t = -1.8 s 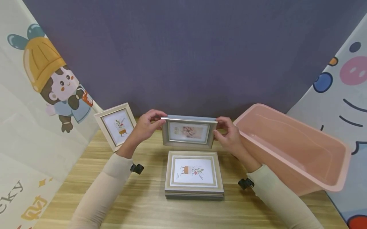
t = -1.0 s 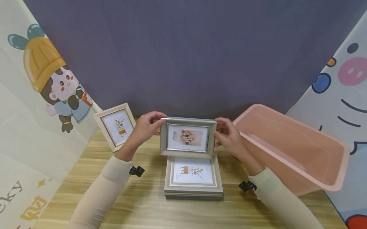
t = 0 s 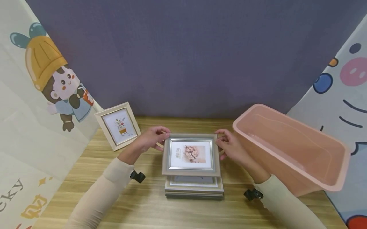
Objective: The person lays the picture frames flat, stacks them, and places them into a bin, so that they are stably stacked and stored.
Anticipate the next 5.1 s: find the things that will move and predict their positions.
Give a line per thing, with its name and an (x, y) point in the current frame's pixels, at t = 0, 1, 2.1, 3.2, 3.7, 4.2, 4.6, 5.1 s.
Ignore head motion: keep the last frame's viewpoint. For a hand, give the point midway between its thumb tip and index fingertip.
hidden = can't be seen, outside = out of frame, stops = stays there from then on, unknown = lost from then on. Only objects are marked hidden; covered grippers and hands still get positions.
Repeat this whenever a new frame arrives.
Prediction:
silver frame with pink bouquet picture: (191, 155) (194, 165) stops
left hand: (171, 135) (174, 146) (174, 148) (148, 129) (115, 121) (98, 124) (102, 126) (103, 127)
right hand: (217, 138) (217, 148) (215, 151) (213, 128) (200, 116) (181, 104) (164, 102) (152, 106)

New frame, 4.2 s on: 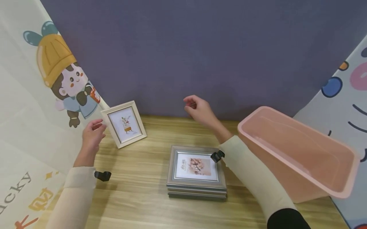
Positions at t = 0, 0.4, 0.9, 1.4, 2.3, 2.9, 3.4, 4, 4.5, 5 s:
cream frame with deer picture: (125, 124) (125, 124) (125, 124) (125, 124) (125, 124) (126, 125) (127, 125) (125, 118) (131, 115) (139, 111)
left hand: (104, 122) (108, 123) (108, 124) (108, 125) (109, 125) (110, 126) (110, 126) (108, 119) (113, 115) (122, 106)
right hand: (185, 104) (169, 102) (157, 106) (147, 110) (136, 105) (137, 107) (138, 107) (137, 99) (145, 97) (158, 98)

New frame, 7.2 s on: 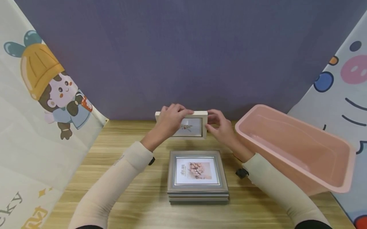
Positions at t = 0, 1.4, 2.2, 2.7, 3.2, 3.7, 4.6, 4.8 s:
cream frame with deer picture: (183, 125) (192, 128) (189, 135) (184, 140) (185, 138) (188, 133) (187, 140) (187, 145)
left hand: (190, 114) (173, 116) (169, 115) (164, 117) (164, 116) (166, 117) (165, 122) (166, 124)
right hand: (208, 119) (218, 124) (217, 129) (213, 135) (213, 134) (216, 129) (216, 130) (216, 132)

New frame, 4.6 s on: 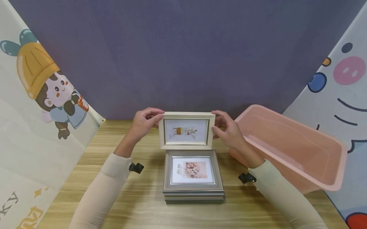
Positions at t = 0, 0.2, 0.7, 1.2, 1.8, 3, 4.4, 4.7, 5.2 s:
cream frame with deer picture: (186, 131) (187, 136) (189, 150) (191, 160) (192, 164) (193, 165) (194, 161) stops
left hand: (164, 115) (165, 117) (168, 131) (170, 142) (172, 145) stops
right hand: (213, 120) (213, 122) (213, 134) (213, 144) (214, 147) (215, 151) (256, 132) (265, 138) (267, 147)

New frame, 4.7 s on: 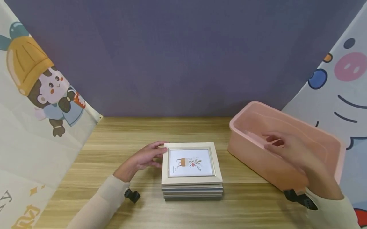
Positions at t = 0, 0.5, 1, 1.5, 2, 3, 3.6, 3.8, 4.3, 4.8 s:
pink plastic bin: (286, 147) (286, 147) (283, 147) (271, 142) (255, 135) (221, 125) (204, 123) (199, 122) (193, 122) (191, 126)
right hand: (265, 141) (267, 150) (265, 149) (256, 145) (244, 140) (215, 134) (200, 132) (196, 132) (190, 132) (191, 135)

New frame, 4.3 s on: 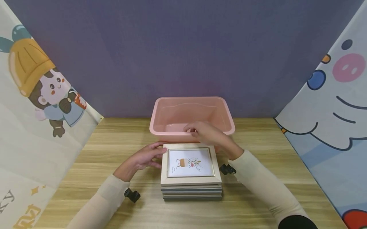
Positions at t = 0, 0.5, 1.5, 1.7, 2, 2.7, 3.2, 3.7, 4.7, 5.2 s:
silver frame with pink bouquet picture: (192, 188) (192, 188) (192, 188) (192, 188) (192, 188) (192, 188) (192, 188) (186, 195) (185, 197) (187, 193)
stack of silver picture frames: (192, 195) (192, 195) (192, 195) (192, 195) (192, 195) (192, 195) (192, 195) (187, 203) (187, 205) (189, 202)
left hand: (168, 148) (165, 152) (165, 154) (164, 155) (161, 158) (160, 158) (161, 161) (160, 161) (156, 157) (153, 149)
right hand: (189, 132) (190, 136) (213, 159) (212, 160) (213, 158) (215, 164) (216, 165) (215, 164) (219, 160) (223, 151)

